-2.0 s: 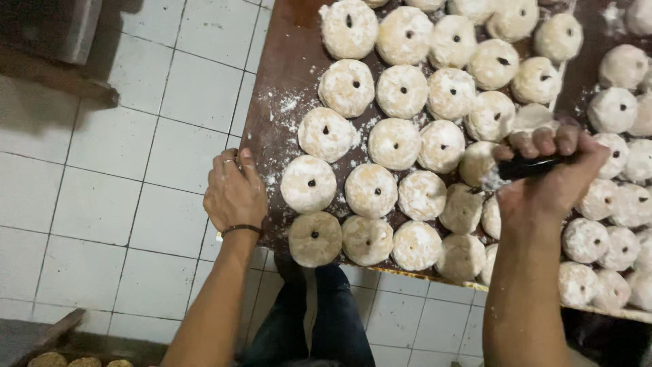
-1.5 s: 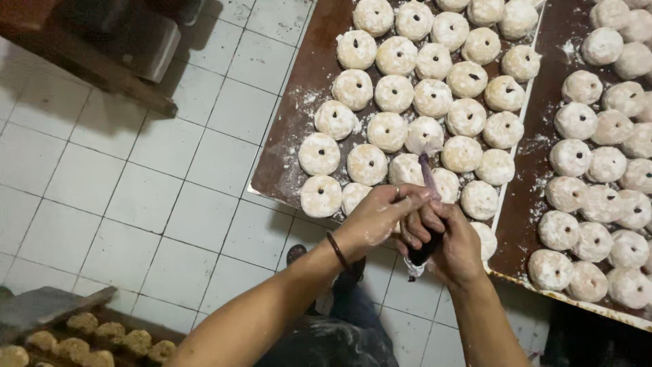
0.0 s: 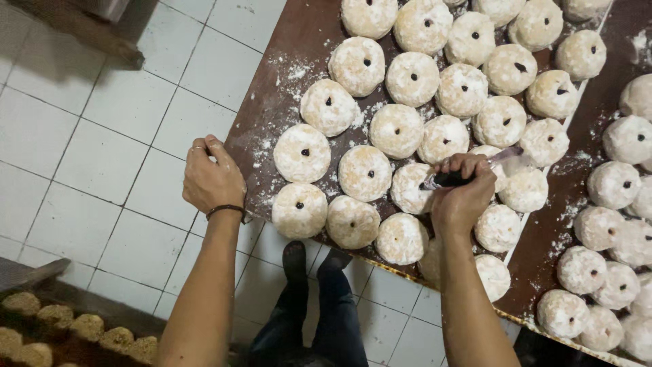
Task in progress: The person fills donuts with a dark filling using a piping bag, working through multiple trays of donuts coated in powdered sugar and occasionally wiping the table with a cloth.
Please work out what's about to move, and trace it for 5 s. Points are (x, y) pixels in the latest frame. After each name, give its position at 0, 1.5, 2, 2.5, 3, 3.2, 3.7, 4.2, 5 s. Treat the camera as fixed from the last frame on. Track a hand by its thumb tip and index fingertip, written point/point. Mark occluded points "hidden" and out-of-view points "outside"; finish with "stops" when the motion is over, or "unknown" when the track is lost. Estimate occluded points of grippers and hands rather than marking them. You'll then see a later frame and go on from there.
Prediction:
piping bag with dark filling: (458, 176) (487, 220) (436, 226) (428, 227) (431, 228) (435, 228) (521, 306) outside (581, 170)
left hand: (211, 137)/(213, 145) (216, 133)/(218, 143) (215, 130)/(218, 140) (214, 130)/(219, 138) (214, 130)/(218, 136) (216, 129)/(221, 138) (214, 136)/(209, 140) (637, 351)/outside (309, 313)/(305, 310)
right hand: (487, 163)/(468, 172) (534, 211)/(502, 220) (456, 214)/(441, 229) (435, 222)/(421, 237) (454, 221)/(437, 236) (456, 220)/(443, 233) (578, 289)/(549, 317) outside (608, 158)/(587, 166)

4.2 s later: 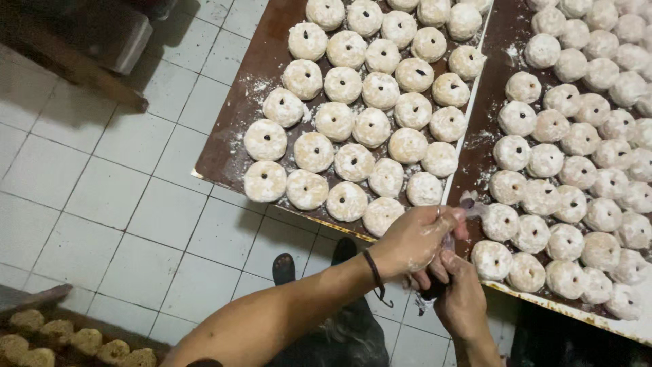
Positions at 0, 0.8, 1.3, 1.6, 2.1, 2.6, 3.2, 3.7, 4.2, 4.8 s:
piping bag with dark filling: (438, 273) (473, 137) (439, 135) (445, 138) (446, 138) (441, 135) (444, 133) (450, 113) (444, 125) (419, 97)
left hand: (458, 208)/(458, 238) (276, 265)/(276, 271) (256, 356)/outside (258, 354)/(260, 359) (262, 336)/(273, 339) (291, 332)/(301, 337) (293, 333)/(299, 338) (299, 335)/(304, 337) (330, 267)/(329, 263) (421, 31)/(425, 40)
right hand: (446, 251)/(436, 275) (488, 125)/(476, 133) (453, 122)/(443, 130) (450, 122)/(442, 135) (455, 120)/(448, 135) (443, 117)/(438, 135) (448, 114)/(444, 133) (459, 93)/(453, 109) (455, 105)/(458, 133) (416, 83)/(419, 101)

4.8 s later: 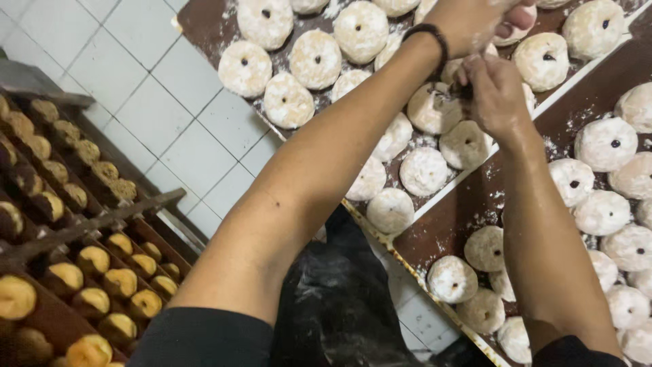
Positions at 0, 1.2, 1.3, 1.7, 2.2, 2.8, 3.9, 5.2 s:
piping bag with dark filling: (471, 82) (455, 77) (455, 78) (457, 79) (507, 68) (491, 225) (451, 262) (416, 270)
left hand: outside/(528, 8) (482, 3)/(488, 17) outside/(491, 15) outside/(494, 19) outside/(582, 9) (467, 234)/(485, 201) (199, 116)/(196, 118) (388, 279)/(397, 257)
right hand: (472, 57)/(463, 83) (449, 62)/(445, 86) (451, 62)/(447, 86) (454, 62)/(450, 87) (535, 52)/(502, 83) (546, 219)/(505, 235) (500, 265)/(471, 270) (461, 273)/(436, 243)

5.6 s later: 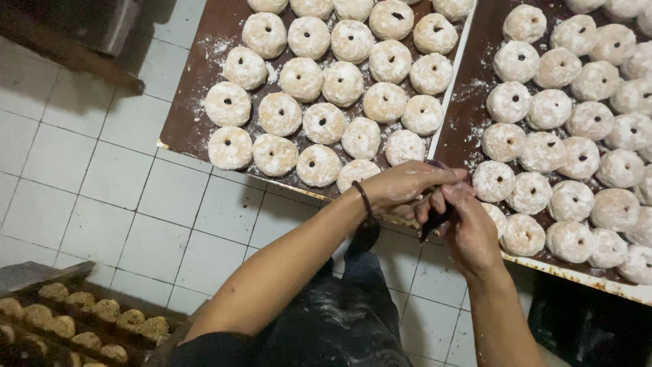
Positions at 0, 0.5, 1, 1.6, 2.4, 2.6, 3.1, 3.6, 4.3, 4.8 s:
piping bag with dark filling: (437, 212) (461, 193) (486, 192) (469, 187) (420, 182) (409, 178) (403, 189) (410, 191) (428, 183) (427, 141)
left hand: (454, 165)/(451, 199) (484, 175)/(486, 199) (514, 165)/(525, 176) (517, 60)/(539, 65) (319, 228)/(326, 235) (290, 259)/(295, 264) (357, 252)/(360, 252) (322, 254)/(323, 256) (279, 264)/(279, 267) (262, 280)/(261, 284)
right hand: (454, 186)/(441, 206) (463, 202)/(447, 218) (501, 192)/(471, 184) (467, 198)/(451, 223) (429, 174)/(427, 186) (423, 170)/(413, 178) (411, 185)/(400, 190) (418, 183)/(407, 189) (443, 176)/(433, 179) (443, 130)/(429, 135)

